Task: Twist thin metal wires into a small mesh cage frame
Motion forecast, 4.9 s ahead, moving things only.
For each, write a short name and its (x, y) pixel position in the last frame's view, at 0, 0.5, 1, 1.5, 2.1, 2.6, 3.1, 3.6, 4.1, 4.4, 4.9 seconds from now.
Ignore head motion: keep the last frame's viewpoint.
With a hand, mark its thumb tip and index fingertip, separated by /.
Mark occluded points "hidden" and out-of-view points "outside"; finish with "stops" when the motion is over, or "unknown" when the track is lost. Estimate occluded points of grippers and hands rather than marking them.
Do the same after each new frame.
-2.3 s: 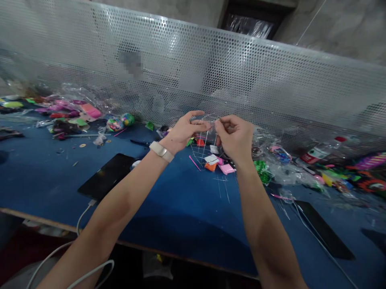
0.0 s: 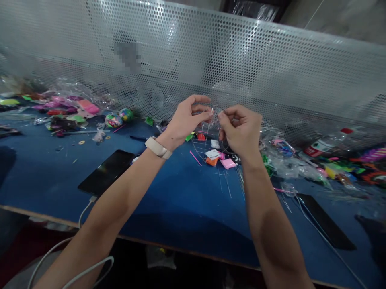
thin wire mesh frame: (208, 135) (206, 137) (205, 136) (203, 136) (230, 113) (242, 112) (234, 113) (219, 119) (216, 123) (213, 127) (210, 137)
left hand: (213, 114)/(212, 103) (210, 108)/(209, 103) (209, 109)/(209, 104) (208, 106)/(206, 100) (218, 127)/(216, 121) (218, 137)/(215, 135) (218, 133)/(217, 131) (223, 120)/(215, 119) (222, 121)/(217, 120) (227, 120)/(219, 121) (226, 128)/(218, 129)
right hand: (214, 113)/(220, 122) (212, 116)/(217, 124) (209, 117)/(215, 125) (207, 120)/(214, 127) (253, 96)/(247, 108) (283, 90)/(273, 106) (268, 92)/(259, 107) (233, 101)/(233, 115) (231, 103)/(232, 116) (227, 106)/(227, 117) (223, 107)/(227, 106)

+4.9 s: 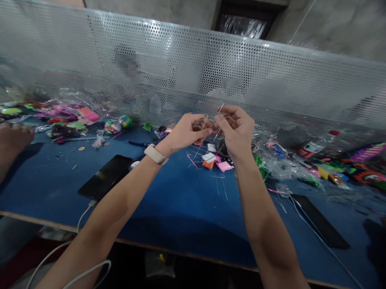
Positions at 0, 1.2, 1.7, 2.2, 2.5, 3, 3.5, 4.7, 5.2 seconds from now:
thin wire mesh frame: (204, 140) (196, 151) (196, 149) (193, 151) (192, 150) (192, 147) (195, 149) stops
left hand: (218, 132)/(211, 133) (208, 124)/(207, 129) (210, 125)/(211, 129) (211, 129)/(210, 135) (211, 132)/(209, 138) (210, 132)/(207, 139) (211, 137)/(208, 143) (209, 134)/(208, 139) (208, 132)/(205, 139)
right hand: (214, 114)/(219, 113) (212, 128)/(213, 129) (213, 124)/(218, 117) (206, 134)/(218, 126) (207, 135)/(219, 132) (215, 123)/(217, 130) (214, 136)/(216, 131) (217, 138)/(219, 131) (212, 142)/(215, 134)

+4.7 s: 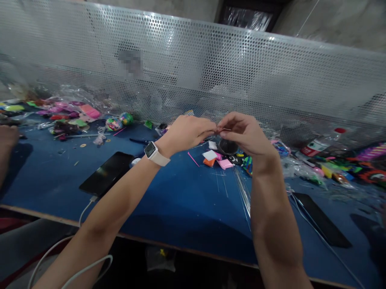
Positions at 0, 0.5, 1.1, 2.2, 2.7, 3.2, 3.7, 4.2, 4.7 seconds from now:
left hand: (210, 131)/(208, 136) (208, 129)/(205, 136) (204, 127)/(204, 134) (212, 137)/(208, 143) (205, 133)/(204, 140) (204, 131)/(202, 137) (206, 121)/(206, 126) stops
right hand: (217, 135)/(220, 128) (212, 139)/(216, 131) (212, 133)/(213, 130) (214, 140)/(215, 132) (207, 139)/(220, 125) (204, 134)/(220, 120) (209, 116)/(223, 109) stops

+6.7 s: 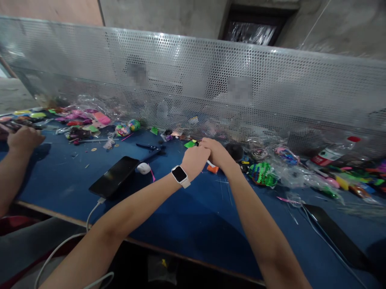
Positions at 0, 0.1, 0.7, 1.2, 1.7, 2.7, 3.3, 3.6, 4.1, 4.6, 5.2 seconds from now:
thin wire mesh frame: hidden hidden (194, 159) (195, 153) (199, 147) (215, 134) (224, 130) (225, 129) (227, 128) (229, 125) (229, 124)
left hand: (201, 151)/(202, 154) (200, 148)/(201, 151) (195, 135)/(196, 142) (197, 131)/(197, 136) (202, 125)/(201, 129) (209, 149)/(208, 142) (212, 149)/(211, 145) (212, 147)/(212, 146) (216, 143)/(215, 145) (212, 142)/(211, 145) (213, 140)/(211, 147)
right hand: (203, 150)/(201, 153) (204, 148)/(202, 151) (201, 139)/(198, 143) (202, 134)/(203, 130) (203, 130)/(203, 139) (229, 119)/(223, 125) (245, 116)/(238, 122) (251, 115)/(241, 121) (241, 119)/(234, 124) (261, 116)/(248, 116) (253, 115)/(242, 118)

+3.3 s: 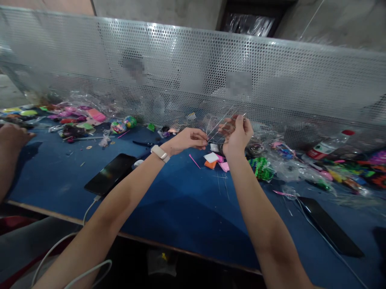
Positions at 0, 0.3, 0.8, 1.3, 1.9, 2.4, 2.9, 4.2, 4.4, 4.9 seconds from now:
thin wire mesh frame: (221, 125) (221, 124) (223, 123) (225, 120) (226, 119) (228, 118) (226, 119) (206, 107) stops
left hand: (209, 145)/(208, 141) (209, 143)/(209, 142) (213, 139)/(212, 141) (208, 138)/(208, 141) (210, 135)/(207, 143) (209, 135)/(209, 137) (213, 132)/(209, 136) (204, 125)/(203, 130) stops
right hand: (242, 110)/(234, 117) (247, 109)/(238, 116) (237, 114)/(230, 119) (257, 110)/(244, 111) (249, 109)/(238, 113) (253, 109)/(242, 112) (247, 106)/(241, 107) (203, 123)/(213, 117) stops

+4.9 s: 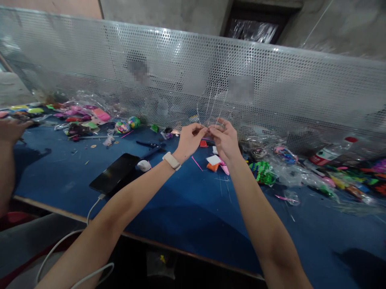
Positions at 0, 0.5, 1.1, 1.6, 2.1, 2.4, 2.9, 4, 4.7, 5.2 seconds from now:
thin wire mesh frame: (212, 110) (212, 110) (203, 107) (201, 105) (197, 109) (197, 110) (196, 119) (197, 114) (198, 109) (196, 106)
left hand: (207, 128)/(205, 134) (205, 126)/(204, 131) (206, 128)/(207, 131) (205, 127)/(205, 128) (205, 130)/(205, 132) (205, 130)/(205, 133) (206, 133)/(207, 138) (205, 126)/(206, 129) (210, 124)/(209, 126) (210, 117)/(209, 120)
right hand: (209, 128)/(217, 120) (210, 126)/(217, 121) (214, 128)/(210, 128) (212, 128)/(208, 128) (210, 130)/(204, 129) (209, 132)/(203, 131) (209, 139)/(208, 135) (209, 132)/(211, 130) (208, 130)/(210, 129) (211, 125)/(212, 124)

